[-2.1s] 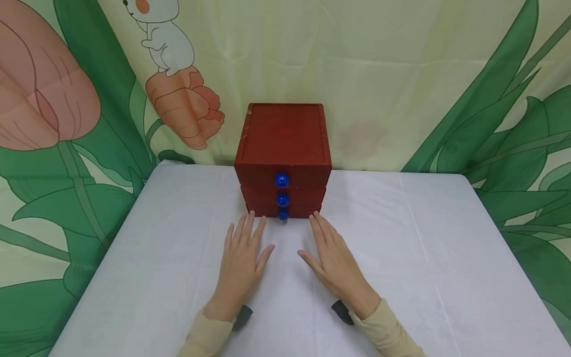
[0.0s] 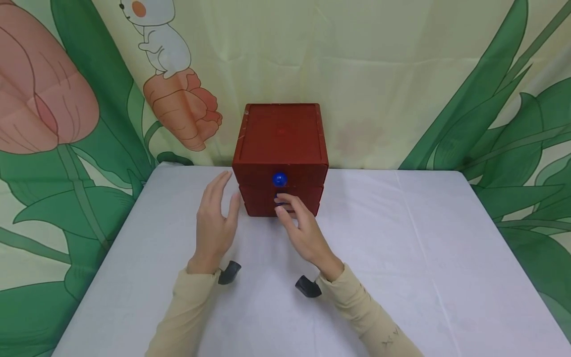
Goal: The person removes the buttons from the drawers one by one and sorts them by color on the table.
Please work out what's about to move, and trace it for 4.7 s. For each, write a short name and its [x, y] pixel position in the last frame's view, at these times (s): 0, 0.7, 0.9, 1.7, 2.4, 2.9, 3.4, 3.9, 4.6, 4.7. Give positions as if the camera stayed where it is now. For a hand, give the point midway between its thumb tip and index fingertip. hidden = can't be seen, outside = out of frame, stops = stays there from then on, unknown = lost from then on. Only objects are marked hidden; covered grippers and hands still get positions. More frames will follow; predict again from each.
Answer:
red drawer with blue knob: [280, 176] [280, 176] [280, 176] [281, 175] [281, 175] [281, 177] [281, 180] [280, 183] stops
left hand: [237, 183] [237, 168] [238, 164] [240, 152] stops
right hand: [279, 203] [278, 192] [278, 189] [277, 182] [277, 183] [277, 187] [278, 191] [279, 196] [278, 203] [279, 204]

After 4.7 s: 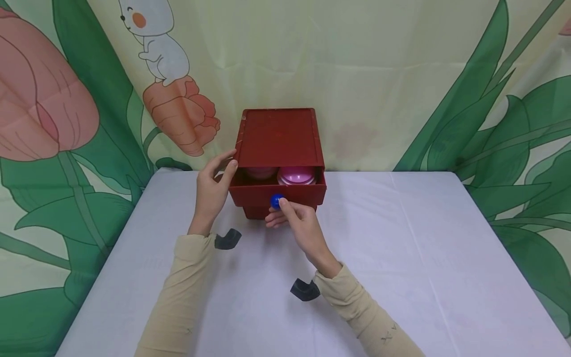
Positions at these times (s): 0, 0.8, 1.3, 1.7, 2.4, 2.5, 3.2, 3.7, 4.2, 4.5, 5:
red drawer with blue knob: [277, 189] [278, 193] [278, 196] [278, 198] [278, 201] [278, 201] [278, 205] stops
right hand: [276, 206] [276, 213] [277, 218] [276, 223] [277, 230] [277, 231] [276, 238] [276, 240] [275, 245] stops

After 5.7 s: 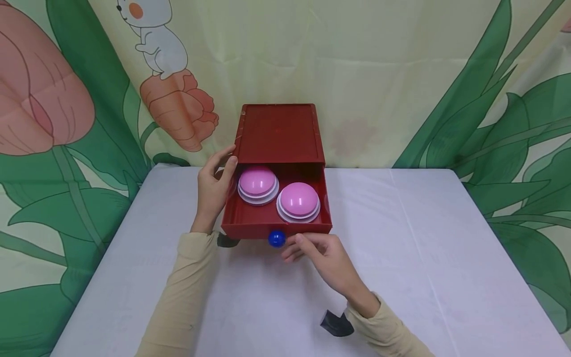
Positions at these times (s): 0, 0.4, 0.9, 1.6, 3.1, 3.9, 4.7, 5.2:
right hand: [291, 243] [299, 238] [307, 230] [313, 213] [297, 200] [295, 204] stops

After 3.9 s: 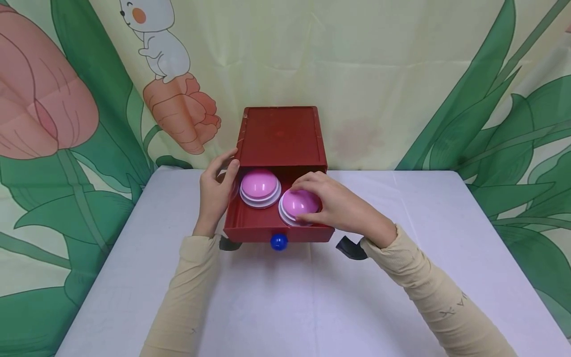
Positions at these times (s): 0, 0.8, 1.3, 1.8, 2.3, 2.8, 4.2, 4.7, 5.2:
pink button with white base: [300, 206] [301, 206] [300, 205] [298, 203] [298, 199] [306, 190] [334, 181] [344, 179] [352, 178]
right hand: [297, 207] [296, 208] [296, 208] [294, 204] [295, 200] [305, 191] [336, 181] [346, 179] [353, 176]

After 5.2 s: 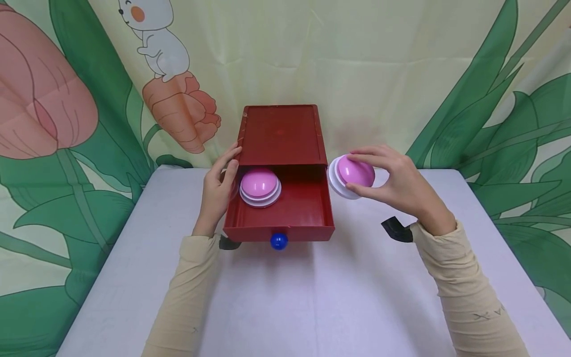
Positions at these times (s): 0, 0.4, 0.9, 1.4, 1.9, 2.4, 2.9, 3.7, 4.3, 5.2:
pink button with white base: hidden hidden [351, 182] [349, 185] [350, 190] [349, 194] stops
right hand: [353, 175] [353, 176] [351, 180] [351, 184] [349, 188] [349, 193] [348, 195] [349, 186] [345, 168] [322, 152]

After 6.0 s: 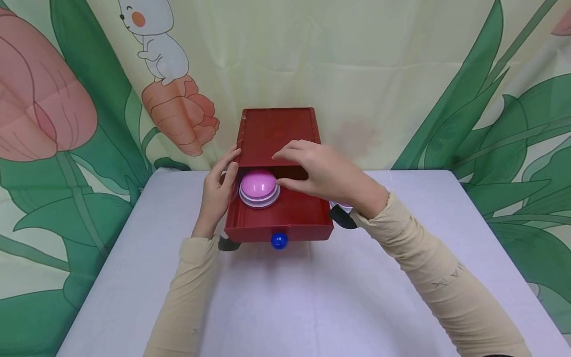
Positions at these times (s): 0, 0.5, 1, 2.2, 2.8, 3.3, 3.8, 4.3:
pink button with white base: [259, 187] [259, 187] [258, 189] [257, 191] [261, 197] [264, 201] [265, 199] [272, 192]
right hand: [279, 174] [266, 185] [256, 194] [251, 192] [255, 199] [259, 203] [261, 202] [268, 195]

